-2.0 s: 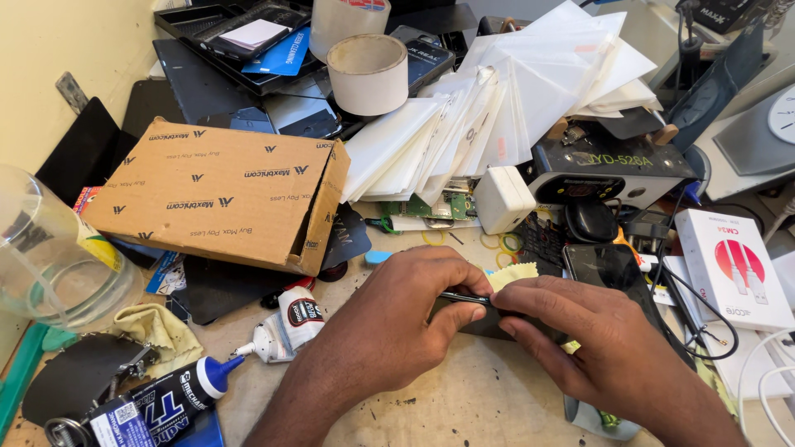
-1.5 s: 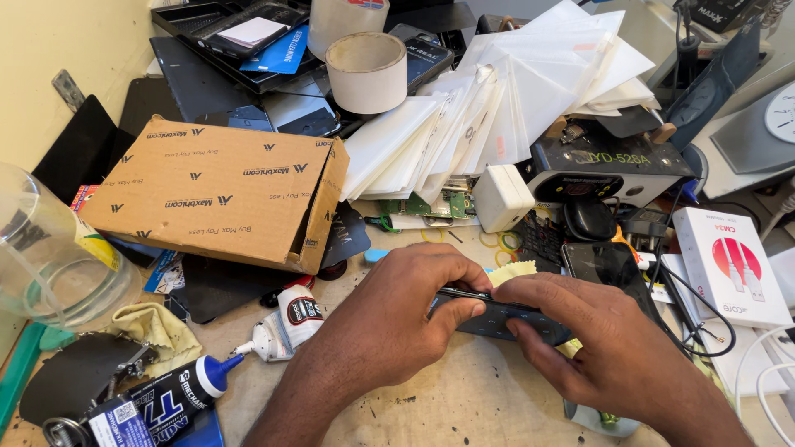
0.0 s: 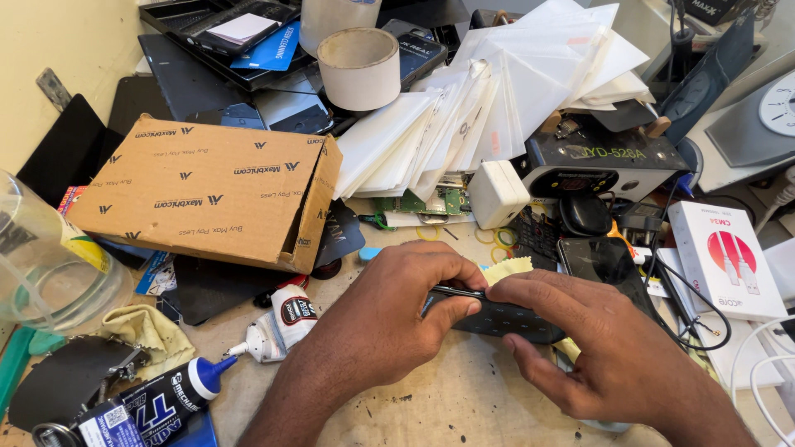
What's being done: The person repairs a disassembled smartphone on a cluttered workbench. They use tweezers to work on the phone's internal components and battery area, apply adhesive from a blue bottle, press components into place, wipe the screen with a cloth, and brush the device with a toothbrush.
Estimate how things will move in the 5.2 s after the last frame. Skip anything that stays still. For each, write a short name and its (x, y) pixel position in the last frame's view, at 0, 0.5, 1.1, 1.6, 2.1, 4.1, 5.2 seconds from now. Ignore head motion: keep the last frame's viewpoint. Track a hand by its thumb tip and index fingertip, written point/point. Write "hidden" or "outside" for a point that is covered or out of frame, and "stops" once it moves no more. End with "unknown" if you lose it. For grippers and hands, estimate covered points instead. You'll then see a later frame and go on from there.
opened smartphone: (494, 315) (496, 316) (485, 372) (467, 381) (462, 381) (462, 381) (478, 403)
metal tweezers: hidden hidden (317, 377) (317, 377) (311, 388) (45, 392) (347, 343)
left hand: (475, 312)/(479, 292) (476, 313)/(478, 294) (460, 423)/(470, 397) (376, 445)/(369, 389) (316, 418)/(309, 380) outside (337, 375)/(336, 348)
right hand: (515, 350)/(498, 299) (518, 349)/(498, 300) (518, 430)/(510, 360) (509, 437)/(501, 380) (439, 312)/(432, 293) unknown

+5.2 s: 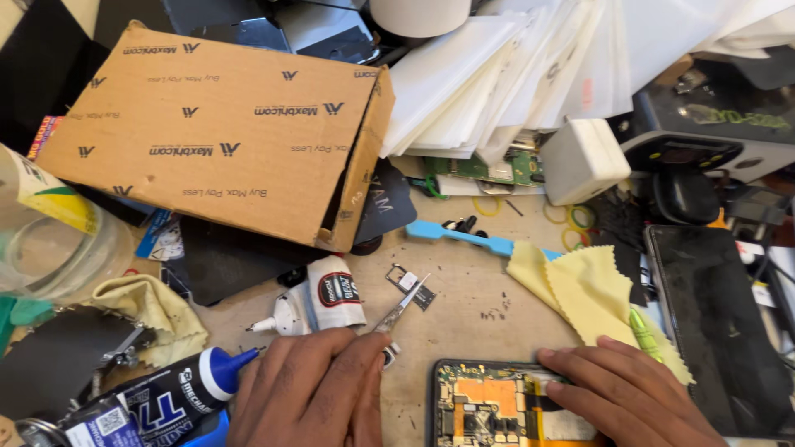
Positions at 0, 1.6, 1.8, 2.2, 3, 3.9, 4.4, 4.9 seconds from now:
opened smartphone: (532, 410) (551, 424) (545, 421) (538, 420) (683, 341) (592, 424) (535, 436) (522, 422)
metal tweezers: (383, 329) (367, 346) (356, 360) (356, 360) (356, 360) (356, 360) (369, 343) (373, 339)
yellow cloth with zigzag edge: (586, 291) (626, 292) (646, 304) stops
left hand: (374, 372)/(375, 342) (342, 377)/(332, 349) outside/(206, 308) outside/(162, 353) outside outside (359, 434)/(335, 380) (365, 379)/(358, 337)
right hand: (584, 421)/(559, 380) (585, 398)/(590, 317) outside/(544, 360) outside/(531, 360) (724, 424)/(691, 248) outside/(586, 350) outside/(534, 377) (575, 439)/(520, 376)

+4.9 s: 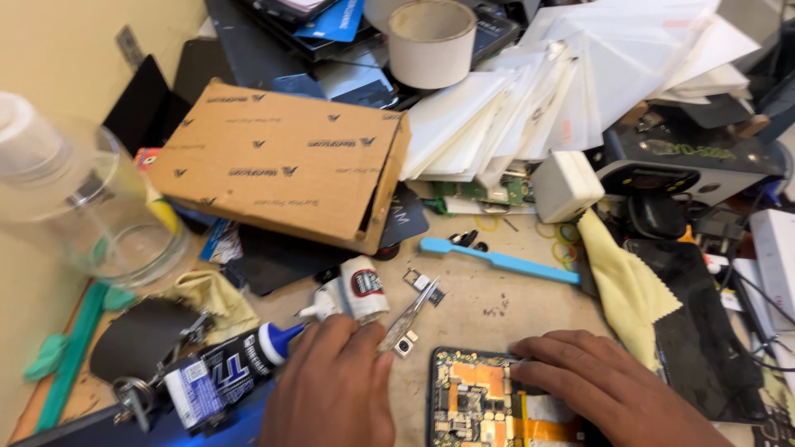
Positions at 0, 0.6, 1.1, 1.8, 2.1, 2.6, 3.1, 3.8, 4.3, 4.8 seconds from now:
metal tweezers: (390, 338) (301, 326) (244, 341) (275, 353) (363, 367) (357, 345) (356, 344) (348, 345) (370, 336) (370, 336)
crumpled white glue tube: (350, 294) (350, 294) (345, 296) (506, 284) (542, 284) (565, 281) (550, 286) (536, 295) stops
left hand: (386, 363)/(380, 328) (278, 362)/(275, 332) (220, 382)/(217, 342) (253, 391)/(253, 355) (345, 399)/(343, 363) (345, 375)/(338, 345) (347, 373)/(338, 341) (334, 374)/(322, 336) (435, 417)/(417, 368) (456, 440)/(439, 386)
right hand: (568, 420)/(518, 364) (570, 336)/(563, 288) (422, 322)/(355, 297) (545, 315)/(510, 266) (582, 315)/(547, 263) (607, 316)/(573, 269) (591, 321)/(561, 280) (658, 423)/(641, 367) (696, 396)/(697, 381) (740, 396)/(728, 370)

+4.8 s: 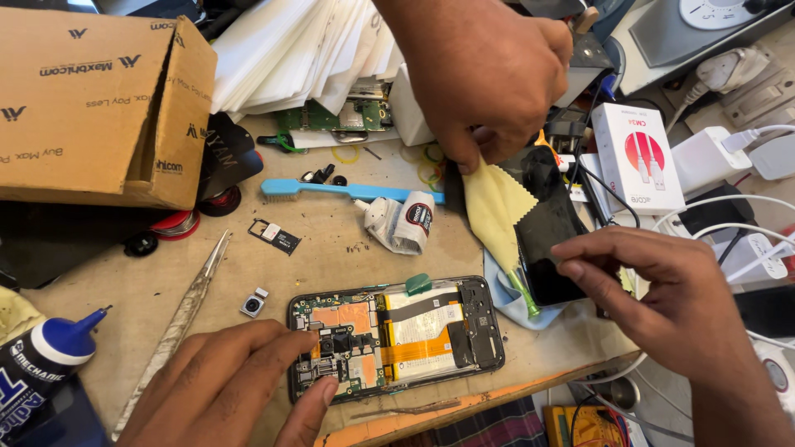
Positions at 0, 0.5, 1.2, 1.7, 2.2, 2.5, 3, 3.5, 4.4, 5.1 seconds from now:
light blue cloth: (512, 296) (512, 296) (512, 296) (502, 281) (530, 276) (536, 280) (537, 275) (554, 275) (500, 279) (500, 279)
green screwdriver: (523, 292) (523, 292) (523, 292) (523, 292) (503, 237) (509, 245) (514, 243) (518, 239) (509, 256) (509, 256)
left hand: (324, 386)/(301, 337) (229, 371)/(208, 343) (257, 372)/(240, 345) (246, 368)/(217, 351) (244, 374)/(224, 354) (248, 371)/(225, 353) (245, 370)/(219, 353) (257, 373)/(238, 346) (272, 379)/(257, 349) (372, 405)/(360, 368)
right hand: (574, 277)/(565, 255) (563, 265)/(562, 242) (507, 292)/(502, 261) (520, 321)/(514, 294) (561, 290)/(566, 282) (571, 299)/(563, 278) (576, 306)/(541, 267) (599, 277)/(574, 238) (524, 259)/(513, 235) (458, 369)/(448, 325)

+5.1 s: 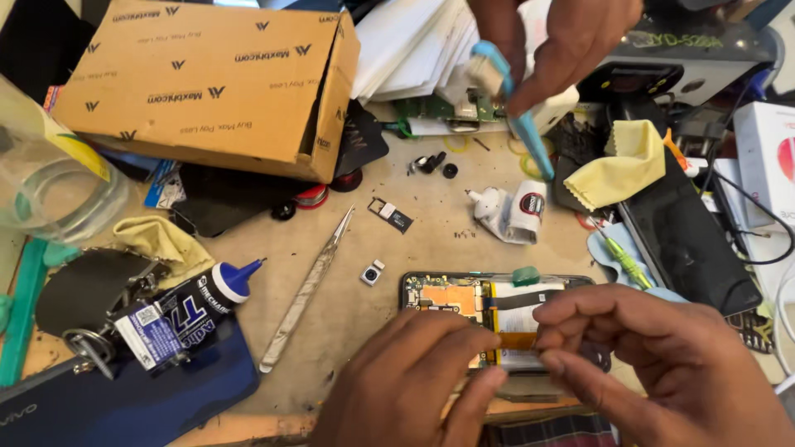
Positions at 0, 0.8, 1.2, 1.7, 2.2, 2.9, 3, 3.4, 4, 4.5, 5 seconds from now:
left hand: (490, 381)/(480, 345) (503, 402)/(496, 290) (504, 389)/(505, 279) (506, 382)/(520, 293) (504, 378)/(519, 296) (497, 381)/(503, 291) (496, 382)/(502, 291) (501, 387)/(504, 291) (500, 382)/(504, 291) stops
right hand: (566, 365)/(558, 320) (601, 352)/(578, 333) (592, 371)/(573, 350) (570, 379)/(563, 344) (567, 384)/(557, 357) (552, 391)/(547, 374) (546, 392)/(545, 374) (553, 391)/(550, 376) (566, 384)/(555, 359) (557, 389)/(556, 347) (532, 390)/(521, 369)

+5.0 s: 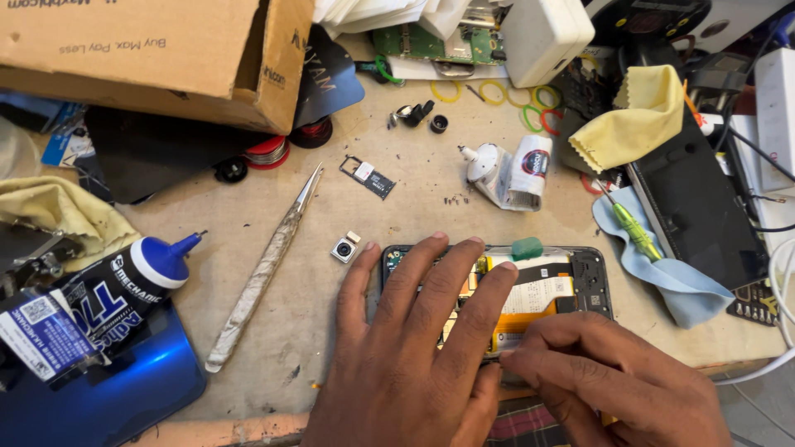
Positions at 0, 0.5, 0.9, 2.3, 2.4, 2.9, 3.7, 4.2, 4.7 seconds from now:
left hand: (494, 370)/(500, 272) (493, 374)/(495, 272) (492, 377)/(497, 272) (485, 385)/(498, 278) (485, 385)/(498, 282) (498, 394)/(488, 378) (512, 404)/(503, 392) (502, 395)/(502, 290) (501, 380)/(500, 271)
right hand: (529, 376)/(518, 354) (513, 372)/(526, 357) (516, 386)/(521, 363) (520, 376)/(526, 350) (520, 378)/(526, 348) (537, 375)/(546, 345) (529, 390)/(541, 367) (541, 372)/(551, 357) (546, 377)/(551, 359)

